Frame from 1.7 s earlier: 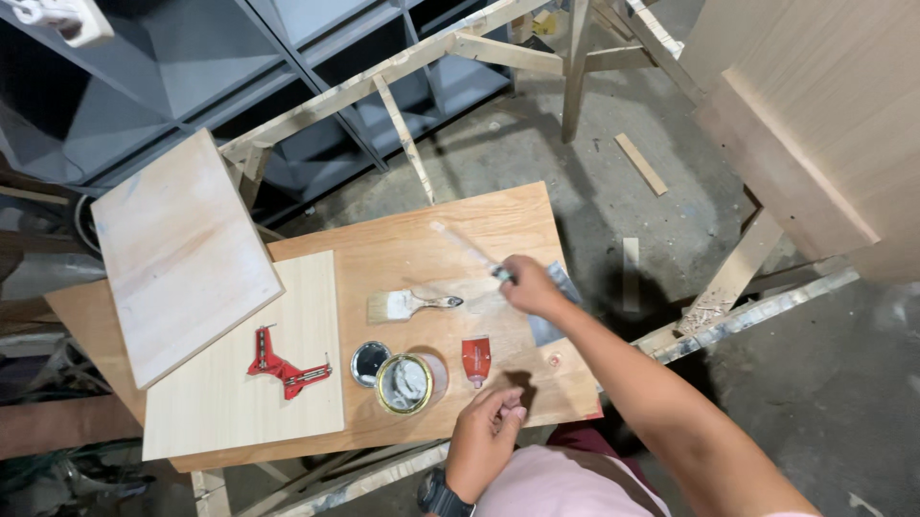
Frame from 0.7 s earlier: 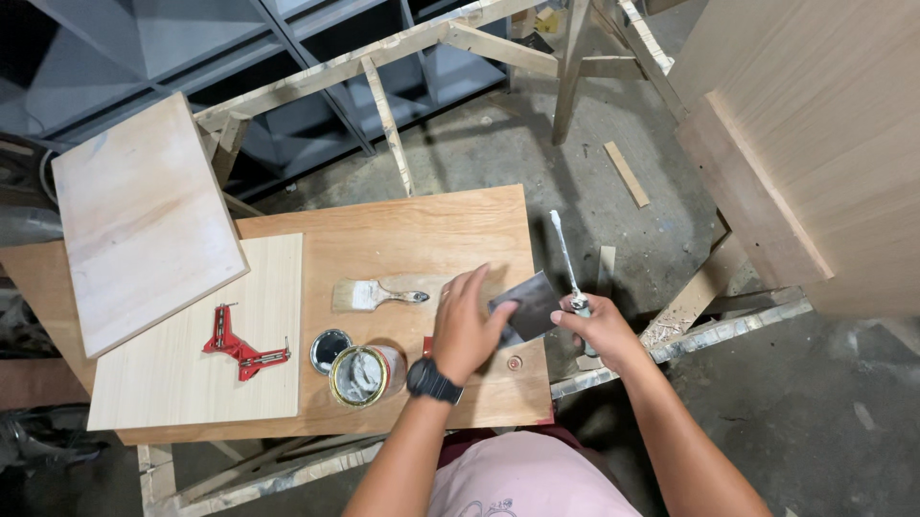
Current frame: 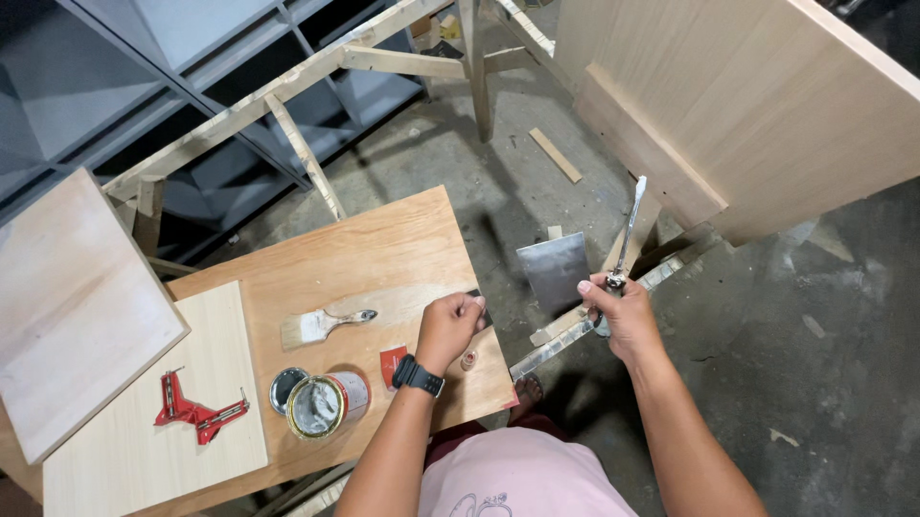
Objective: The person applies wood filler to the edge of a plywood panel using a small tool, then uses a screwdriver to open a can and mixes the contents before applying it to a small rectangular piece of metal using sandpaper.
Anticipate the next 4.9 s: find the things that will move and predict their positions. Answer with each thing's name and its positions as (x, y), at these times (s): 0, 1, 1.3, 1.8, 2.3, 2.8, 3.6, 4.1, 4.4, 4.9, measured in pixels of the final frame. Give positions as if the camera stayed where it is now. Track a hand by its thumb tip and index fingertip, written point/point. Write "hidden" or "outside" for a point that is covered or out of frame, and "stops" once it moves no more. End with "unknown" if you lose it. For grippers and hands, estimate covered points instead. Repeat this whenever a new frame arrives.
screwdriver: (621, 258) (410, 343) (358, 401) (325, 406) (328, 387) (336, 395) (362, 405) (354, 423) (355, 421) (327, 451)
rectangular metal scraper plate: (556, 271) (309, 417) (219, 511) (320, 484) (321, 507) (341, 483) (339, 493) stops
can of wood filler: (325, 404) (325, 404) (325, 404) (325, 404) (323, 404) (352, 399) (351, 409) stops
left hand: (484, 300)/(487, 319) (306, 412)/(305, 403) (179, 510)/(207, 497) (309, 465)/(313, 450) (327, 441)/(285, 401) (365, 433)/(326, 377) (362, 447)/(327, 386) stops
right hand: (577, 288)/(586, 284) (426, 390)/(418, 339) (380, 427)/(383, 388) (340, 415)/(333, 385) (336, 401)/(330, 373) (341, 405)/(335, 384) (367, 416)/(361, 396) (352, 432)/(343, 413) (354, 433)/(350, 413) (330, 462)/(315, 443)

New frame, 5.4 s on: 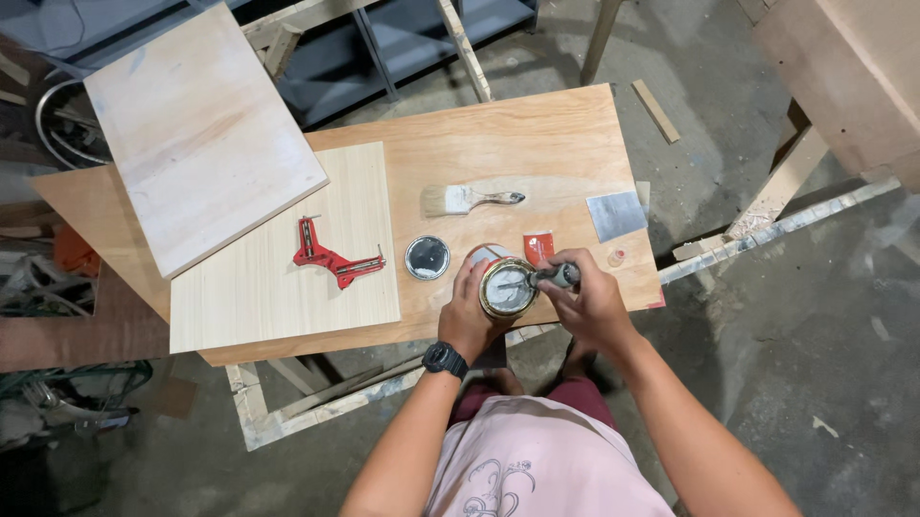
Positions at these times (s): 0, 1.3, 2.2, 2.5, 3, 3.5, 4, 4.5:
screwdriver: (545, 276) (575, 287) (566, 270) (562, 269) (583, 269) (571, 269) (560, 268) (559, 271)
rectangular metal scraper plate: (492, 353) (491, 347) (423, 377) (415, 324) (425, 280) (453, 275) (445, 271) (448, 268)
can of wood filler: (505, 284) (496, 278) (432, 293) stops
left hand: (515, 320)/(485, 259) (517, 303)/(467, 248) (394, 313)/(422, 340) (354, 274)/(408, 288) (413, 272)/(413, 269) (439, 258)/(437, 250) (432, 257)/(430, 249) (432, 255)/(427, 247)
right hand: (540, 286)/(549, 262) (605, 280)/(621, 283) (602, 260)/(616, 264) (603, 260)/(617, 266) (625, 262)/(635, 267) (623, 259)/(628, 261) (598, 267)/(608, 261) (593, 284)/(597, 266)

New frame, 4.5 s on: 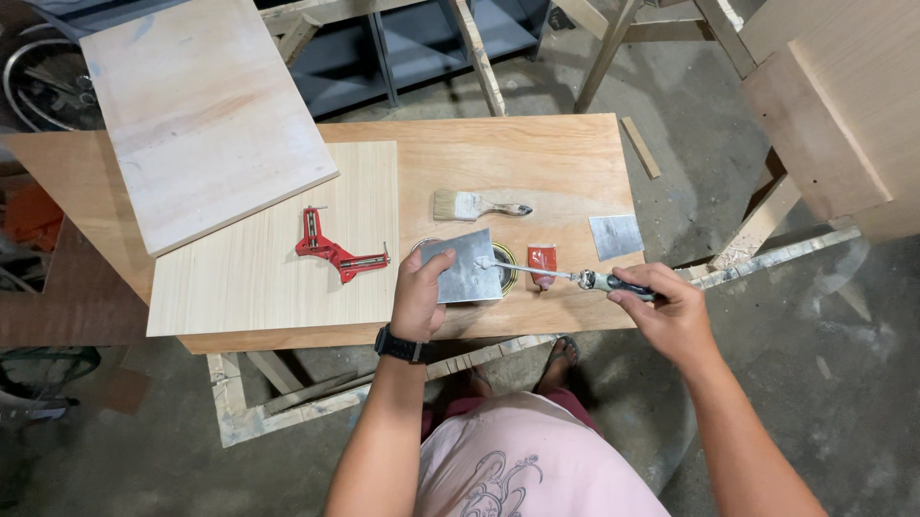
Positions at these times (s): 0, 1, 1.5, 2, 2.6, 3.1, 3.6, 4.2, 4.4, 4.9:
screwdriver: (578, 277) (579, 279) (574, 286) (576, 281) (576, 287) (578, 298) (598, 276) (558, 290) (571, 282) (588, 269)
rectangular metal scraper plate: (463, 267) (468, 270) (469, 269) (474, 271) (474, 274) (479, 273) (470, 269) (430, 258) (425, 260) (425, 267)
left hand: (448, 252)/(443, 245) (454, 250)/(448, 240) (459, 250)/(454, 238) (462, 251)/(458, 240) (458, 254)/(454, 243) (468, 251)/(463, 241) (458, 253)/(454, 241) (418, 250)/(418, 243) (412, 246)/(412, 242) (395, 250)/(403, 250)
right hand: (610, 292)/(616, 274) (608, 293)/(604, 271) (599, 310)/(582, 275) (604, 302)/(594, 277) (601, 306)/(594, 289) (598, 323)/(590, 294) (599, 302)/(605, 277) (574, 323)/(576, 290) (594, 312)/(598, 286) (616, 287)/(624, 263)

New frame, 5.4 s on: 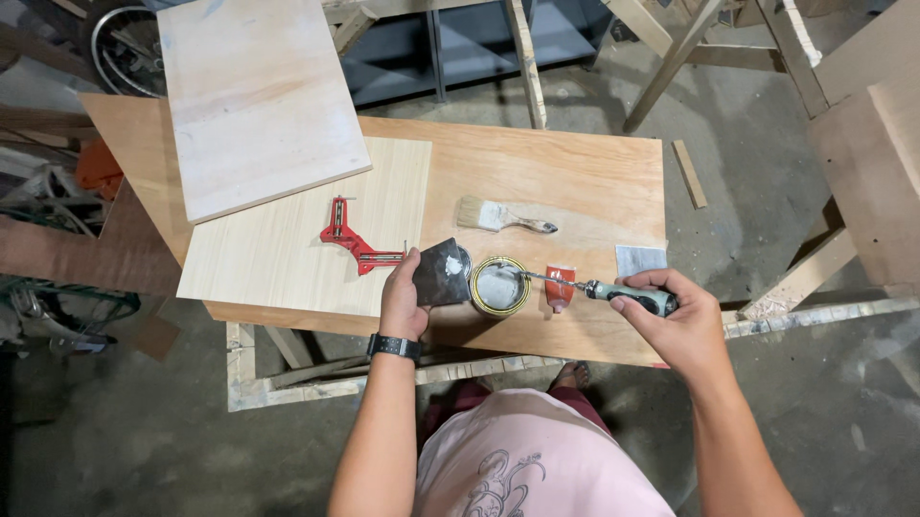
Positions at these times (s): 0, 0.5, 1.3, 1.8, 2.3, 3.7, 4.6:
screwdriver: (589, 287) (593, 276) (621, 303) (603, 298) (555, 290) (542, 281) (597, 279)
rectangular metal scraper plate: (440, 274) (438, 272) (498, 266) (474, 262) (434, 281) (450, 276) (469, 282)
left hand: (418, 248)/(424, 248) (412, 254)/(416, 255) (481, 237)/(482, 243) (455, 232)/(456, 239) (408, 259)/(413, 266) (419, 259)/(434, 262) (455, 260)/(461, 263)
right hand: (613, 301)/(627, 279) (614, 282)/(625, 263) (616, 349)/(617, 310) (616, 335)/(621, 304) (564, 305)/(557, 297) (557, 291)/(548, 288) (639, 294)/(643, 286)

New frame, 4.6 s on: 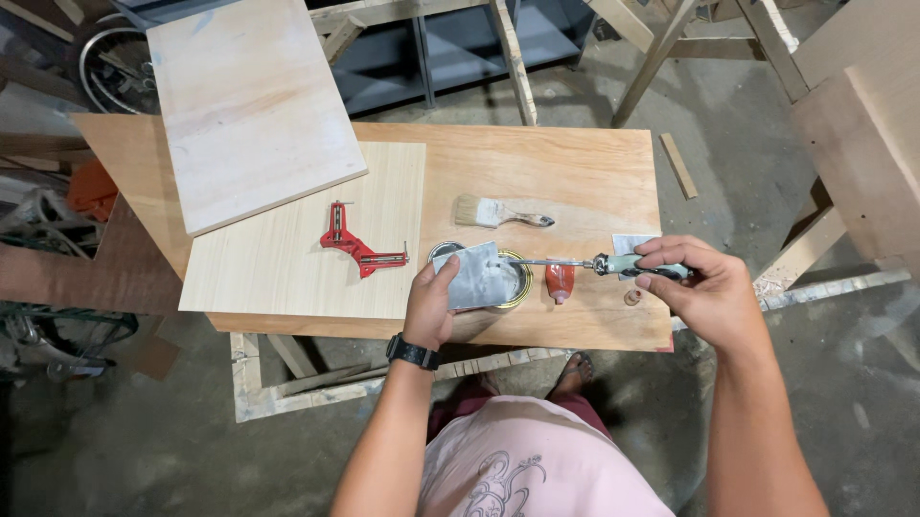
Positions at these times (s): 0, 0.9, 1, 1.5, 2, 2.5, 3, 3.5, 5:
screwdriver: (597, 264) (603, 271) (605, 274) (610, 286) (601, 299) (604, 293) (605, 292) (602, 302) (607, 240)
rectangular metal scraper plate: (470, 277) (491, 282) (492, 283) (495, 281) (497, 276) (504, 274) (504, 277) (505, 273) (469, 267)
left hand: (455, 256)/(461, 260) (482, 256)/(485, 253) (483, 254)/(485, 253) (482, 253)/(485, 252) (486, 251)/(489, 247) (493, 249)/(495, 245) (490, 251)/(493, 248) (493, 248)/(495, 243) (455, 248)/(452, 243)
right hand: (638, 277)/(642, 268) (643, 288)/(635, 263) (642, 292)/(633, 269) (644, 306)/(634, 279) (625, 331)/(609, 295) (631, 320)/(621, 291) (629, 318)/(623, 295) (631, 329)/(616, 298) (609, 271)/(623, 247)

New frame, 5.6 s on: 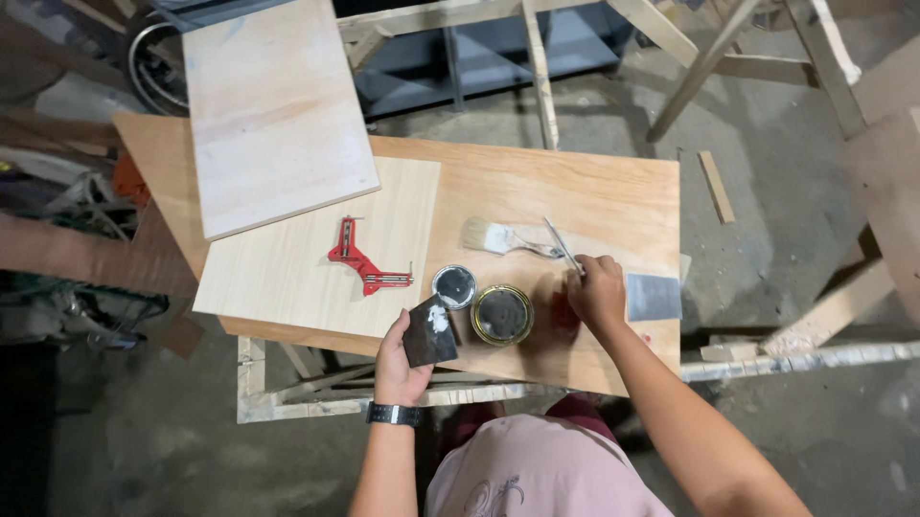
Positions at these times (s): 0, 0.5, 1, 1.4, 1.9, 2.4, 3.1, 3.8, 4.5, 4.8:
rectangular metal scraper plate: (428, 332) (421, 321) (428, 305) (434, 285) (447, 267) (462, 253) (449, 253) (476, 295) (686, 398) (791, 483)
round can lid: (453, 286) (453, 286) (459, 266) (495, 258) (493, 315) (499, 312) (507, 315) stops
red hardener tube: (563, 316) (563, 316) (563, 316) (563, 316) (563, 316) (563, 316) (572, 312) (559, 309) (803, 460) outside
left hand: (411, 309)/(421, 309) (403, 306)/(415, 305) (410, 281)/(424, 280) (415, 260)/(442, 255) (433, 271)/(440, 272) (450, 264)/(459, 277) (439, 263)/(447, 276) (458, 298)/(460, 307) (659, 382)/(633, 397) (768, 462)/(769, 478)
right hand: (575, 274)/(578, 260) (473, 272)/(472, 270) (479, 260)/(473, 258) (518, 272)/(516, 270) (515, 336)/(514, 348) (490, 317)/(525, 288) (556, 330)/(549, 334) (547, 325)/(571, 315) (826, 467)/(786, 423) outside/(893, 508)

